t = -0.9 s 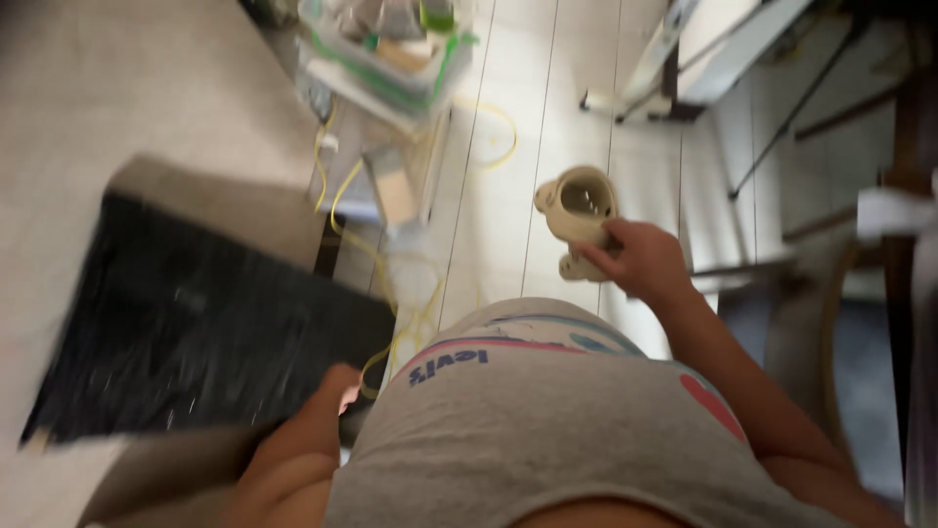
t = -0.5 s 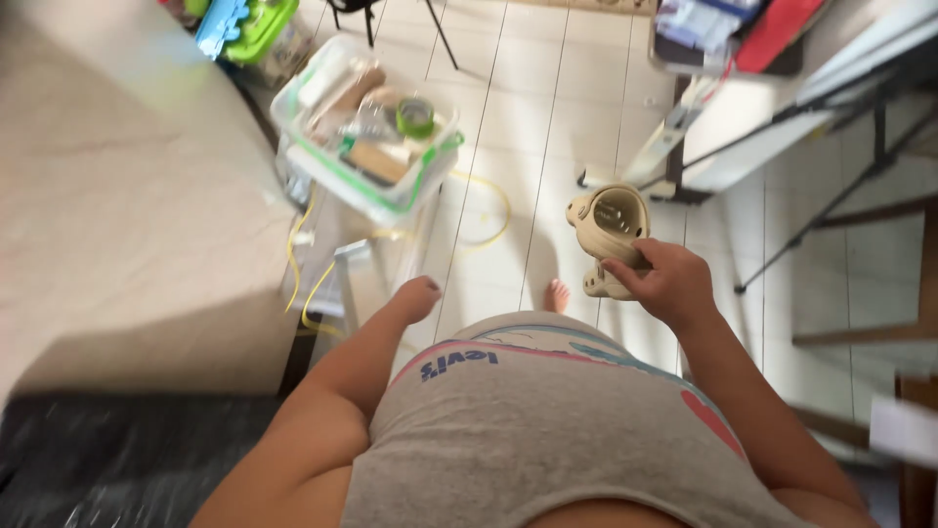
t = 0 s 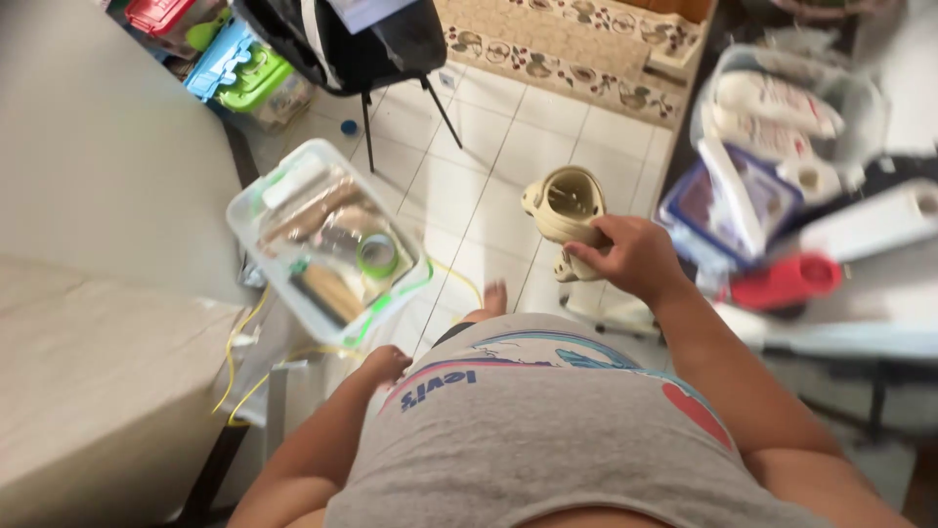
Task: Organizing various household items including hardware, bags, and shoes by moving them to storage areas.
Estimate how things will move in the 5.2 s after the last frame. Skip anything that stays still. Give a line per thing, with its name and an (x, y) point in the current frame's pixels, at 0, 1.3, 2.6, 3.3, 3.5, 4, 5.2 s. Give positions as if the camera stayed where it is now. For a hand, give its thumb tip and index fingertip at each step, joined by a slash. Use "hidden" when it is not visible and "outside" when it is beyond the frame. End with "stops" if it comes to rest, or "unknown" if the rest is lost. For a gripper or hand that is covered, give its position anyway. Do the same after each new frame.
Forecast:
beige clog: (566, 204) outside outside outside outside outside outside
beige clog: (575, 267) outside outside outside outside outside outside
left hand: (413, 359)/(408, 362) outside outside outside outside outside outside
right hand: (569, 250)/(593, 231) outside outside outside outside outside outside

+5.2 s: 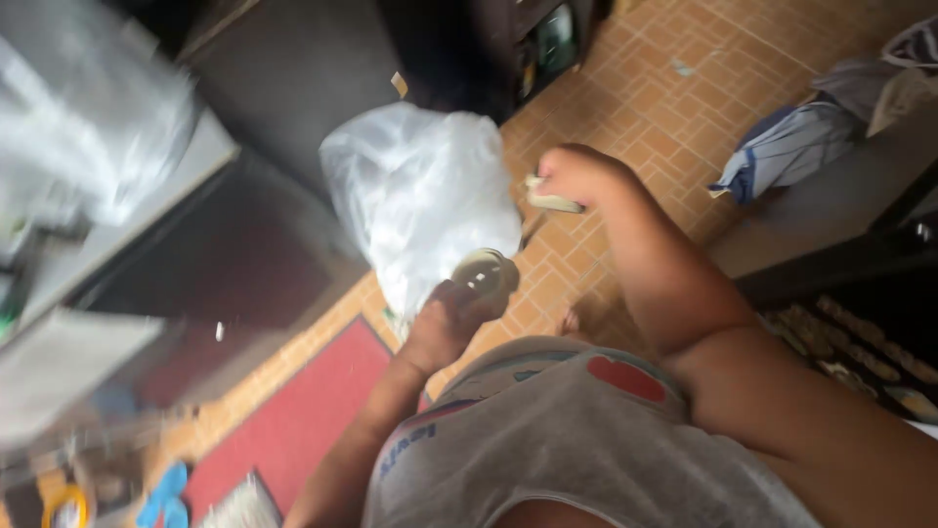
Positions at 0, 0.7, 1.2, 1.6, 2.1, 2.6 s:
beige clog: (484, 283) (589, 26) outside outside outside outside
beige clog: (551, 195) outside outside outside outside outside
left hand: (482, 313)/(488, 306) (586, 33)/(576, 30) outside outside outside outside
right hand: (541, 199)/(550, 198) outside outside outside outside outside

